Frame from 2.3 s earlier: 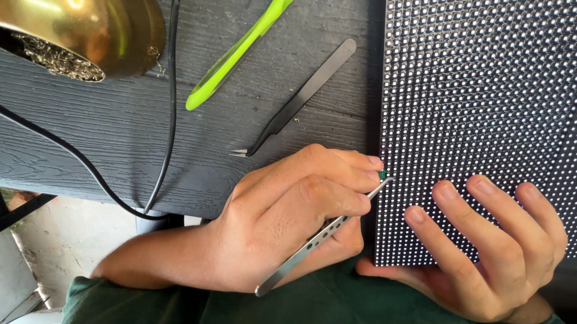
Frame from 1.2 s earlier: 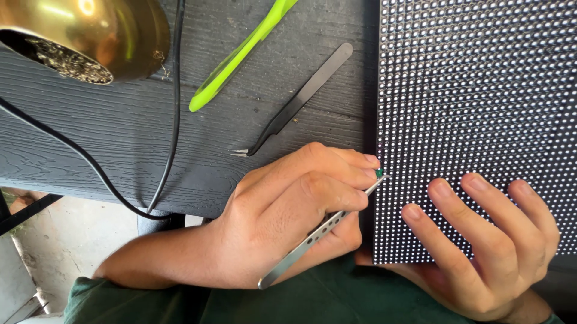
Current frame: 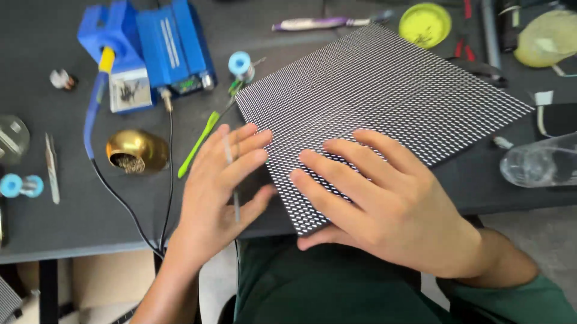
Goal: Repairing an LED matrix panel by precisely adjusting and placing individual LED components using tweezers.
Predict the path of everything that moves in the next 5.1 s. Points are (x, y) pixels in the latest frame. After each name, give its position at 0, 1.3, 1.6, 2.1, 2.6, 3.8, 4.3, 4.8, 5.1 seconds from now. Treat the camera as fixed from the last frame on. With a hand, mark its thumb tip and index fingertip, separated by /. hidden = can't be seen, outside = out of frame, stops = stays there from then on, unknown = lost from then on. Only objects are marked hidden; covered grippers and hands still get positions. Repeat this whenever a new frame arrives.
LED matrix panel: (370, 121) outside outside (315, 19) (386, 117) (359, 140) (353, 146) stops
silver perforated tweezers: (233, 180) (244, 101) (252, 94) (277, 116) (263, 111) (238, 178) (195, 194) (183, 186) (184, 182)
left hand: (274, 183)/(264, 153) (286, 54)/(235, 14) (298, 49)/(242, 9) (316, 72)/(279, 42) (283, 150)/(290, 139) (259, 201)/(254, 174) (213, 185)/(218, 162) (196, 171)/(204, 161) (198, 170)/(198, 157)
right hand: (289, 243)/(302, 176) (488, 124)/(567, 36) (480, 123)/(544, 43) outside outside/(526, 152) (436, 219)/(452, 199) (444, 224)/(438, 237) (319, 256)/(321, 198) (241, 232)/(237, 169)

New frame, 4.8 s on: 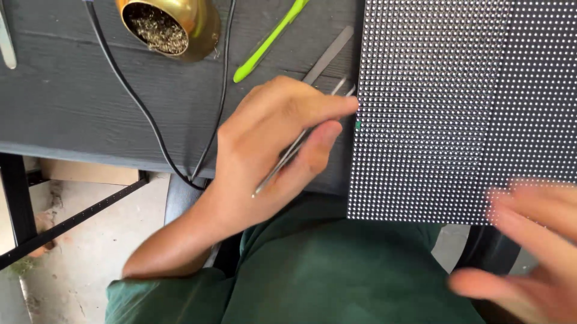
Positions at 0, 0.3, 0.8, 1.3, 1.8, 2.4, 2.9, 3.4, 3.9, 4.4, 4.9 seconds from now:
silver perforated tweezers: (296, 146) (290, 132) (272, 129) (266, 131) (284, 124) (318, 125) (322, 133) (324, 132) (324, 129) (326, 132) (330, 126)
black curved tweezers: (316, 72) (316, 72) (287, 62) (291, 64) (287, 65) (282, 64) (280, 56) stops
left hand: (333, 125)/(349, 106) (321, 117)/(329, 89) (300, 107)/(307, 94) (306, 107)/(308, 86) (316, 114)/(305, 88) (319, 118)/(317, 90) (314, 118)/(322, 97) (314, 121)/(325, 97) (311, 118)/(326, 98) (313, 115)/(328, 98) (312, 120)/(335, 95)
right hand: (454, 283)/(505, 215) (346, 223)/(360, 120) (332, 189)/(350, 117) (329, 190)/(347, 118) (327, 190)/(345, 119) (329, 194)/(347, 120) (330, 185)/(350, 118) (331, 191)/(350, 118) (328, 192)/(349, 118) (332, 190)/(349, 118) (331, 191)/(350, 113)

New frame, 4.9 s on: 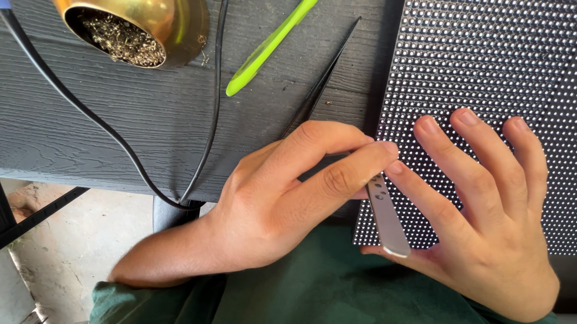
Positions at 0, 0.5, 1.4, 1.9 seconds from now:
silver perforated tweezers: (381, 200) (381, 189) (383, 183) (386, 183)
left hand: (355, 184)/(391, 157) (357, 177)/(387, 153) (365, 165)/(383, 143) (361, 166)/(385, 144)

